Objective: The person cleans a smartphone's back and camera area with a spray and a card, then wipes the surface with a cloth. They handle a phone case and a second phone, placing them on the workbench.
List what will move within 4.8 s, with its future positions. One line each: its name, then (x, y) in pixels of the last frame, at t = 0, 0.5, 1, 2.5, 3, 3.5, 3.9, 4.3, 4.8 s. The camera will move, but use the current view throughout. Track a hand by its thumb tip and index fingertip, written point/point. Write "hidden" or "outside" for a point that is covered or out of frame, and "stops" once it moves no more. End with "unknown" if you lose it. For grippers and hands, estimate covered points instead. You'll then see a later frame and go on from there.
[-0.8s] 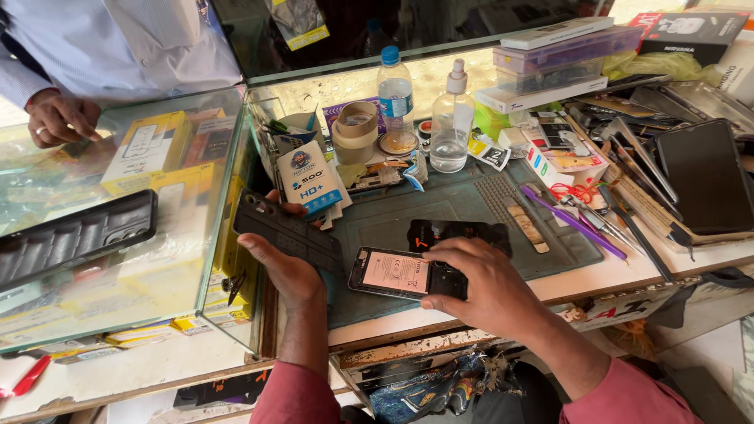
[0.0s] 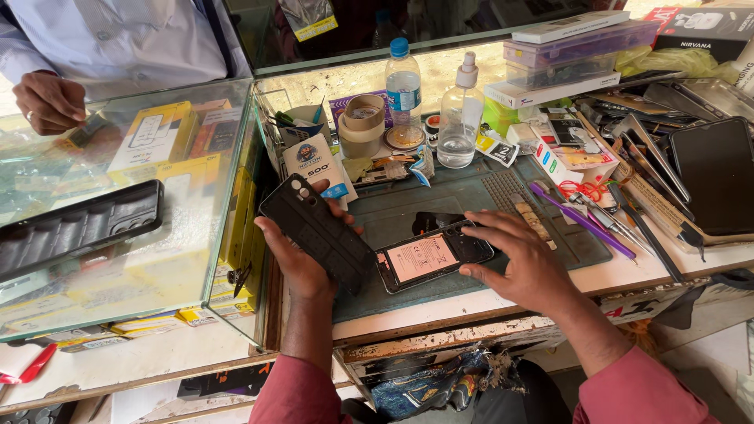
iridescent phone back cover: (317, 231) (369, 212) (359, 214) (385, 243) (396, 253) (380, 230) (350, 201) (341, 188) (351, 190)
black smartphone: (718, 177) (718, 177) (718, 177) outside (575, 183) (564, 208) (551, 211) stops
left hand: (252, 221)/(321, 184) (377, 220)/(353, 188) (346, 215)/(339, 200) (370, 218)/(370, 216) (383, 233)/(379, 221) (351, 227)/(357, 198) (336, 212)/(319, 183) (339, 212)/(310, 181) (344, 214)/(320, 177)
right hand: (463, 274)/(463, 230) (471, 265)/(474, 237) (481, 254)/(484, 234) outside (616, 179)/(578, 147) (607, 201)/(556, 169) (594, 202)/(539, 181) stops

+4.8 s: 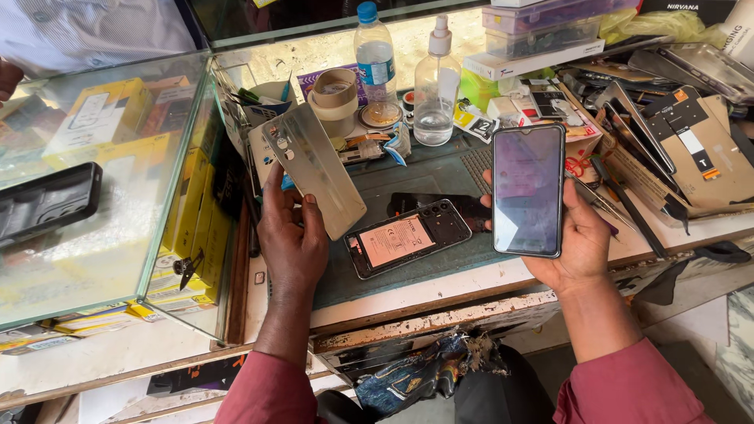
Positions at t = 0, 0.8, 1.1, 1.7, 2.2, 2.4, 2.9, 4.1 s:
iridescent phone back cover: (313, 172) (332, 182) stops
black smartphone: (527, 191) (522, 194) (528, 196) (527, 199) (528, 199) (525, 197) (522, 195) (548, 193)
left hand: (307, 198)/(278, 158) (316, 203)/(295, 159) stops
right hand: (574, 178)/(518, 158) (560, 174)/(515, 158) (563, 171)/(518, 162) (568, 173)/(516, 164) (566, 174)/(520, 162) (562, 175)/(520, 160) (565, 177)/(523, 165) (593, 181)/(536, 155)

